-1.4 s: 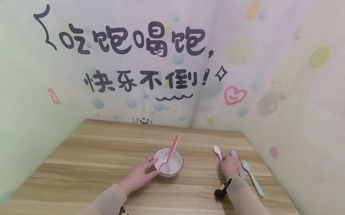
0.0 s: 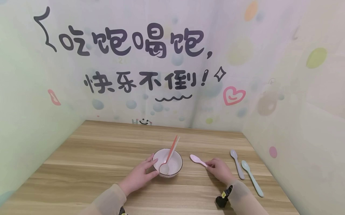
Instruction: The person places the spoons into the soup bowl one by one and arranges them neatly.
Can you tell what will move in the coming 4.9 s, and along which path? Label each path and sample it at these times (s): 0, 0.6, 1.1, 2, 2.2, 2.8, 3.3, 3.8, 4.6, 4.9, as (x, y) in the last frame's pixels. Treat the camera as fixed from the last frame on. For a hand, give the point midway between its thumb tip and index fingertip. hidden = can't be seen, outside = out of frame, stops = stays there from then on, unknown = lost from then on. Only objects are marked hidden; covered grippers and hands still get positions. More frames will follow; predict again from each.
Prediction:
pink plastic spoon: (204, 164) (205, 164) (204, 164) (206, 154) (205, 152) (198, 150) (191, 152) (185, 156) (177, 162) (176, 163)
right hand: (204, 166) (205, 167) (204, 166) (207, 157) (206, 155) (199, 153) (193, 155) (189, 157) (180, 163) (179, 163)

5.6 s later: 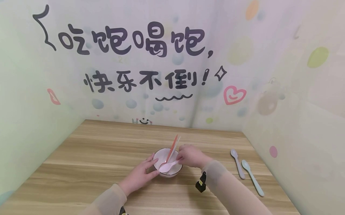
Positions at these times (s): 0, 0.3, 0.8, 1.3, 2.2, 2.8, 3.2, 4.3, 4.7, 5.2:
right hand: (178, 162) (177, 161) (178, 158) (178, 157) (195, 153) (213, 153) (220, 153) (237, 162) (237, 165) (238, 166)

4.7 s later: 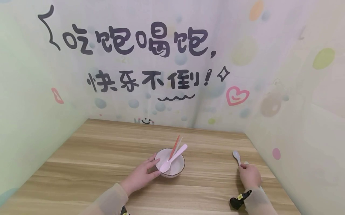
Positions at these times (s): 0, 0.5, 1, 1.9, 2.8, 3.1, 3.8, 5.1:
lavender plastic spoon: (240, 164) (240, 165) (240, 165) (239, 164) (237, 162) (236, 161) (232, 158) (220, 151)
right hand: (239, 166) (240, 167) (239, 168) (239, 169) (237, 166) (235, 165) (231, 162) (220, 155)

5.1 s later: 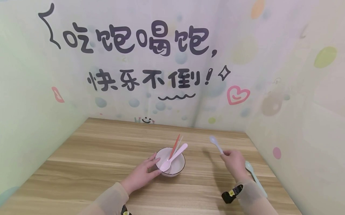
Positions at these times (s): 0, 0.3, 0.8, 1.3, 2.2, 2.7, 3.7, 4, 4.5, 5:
lavender plastic spoon: (221, 150) (217, 149) (210, 147) (204, 147) (190, 155) (187, 158) (181, 162) (179, 163) (177, 162) (177, 161)
right hand: (220, 154) (216, 153) (211, 152) (204, 153) (193, 161) (191, 163) (187, 164) (184, 163) (182, 163) (182, 160)

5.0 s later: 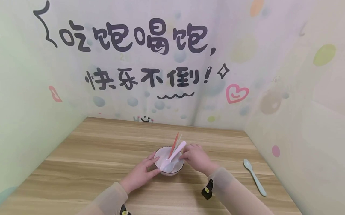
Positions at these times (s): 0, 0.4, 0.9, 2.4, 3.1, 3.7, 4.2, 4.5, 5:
right hand: (181, 159) (180, 159) (180, 157) (198, 152) (211, 151) (227, 152) (239, 156) (246, 159) (252, 166)

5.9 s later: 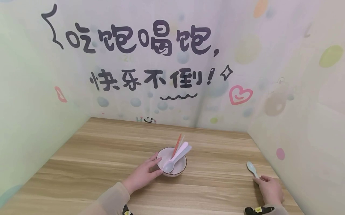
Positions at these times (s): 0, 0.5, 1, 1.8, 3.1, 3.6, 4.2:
light teal plastic spoon: (258, 180) (258, 179) (250, 175) (235, 166) (229, 156) (223, 154) (216, 151)
right hand: (256, 177) (255, 179) (247, 175) (234, 167) (228, 159) (222, 157) (216, 156)

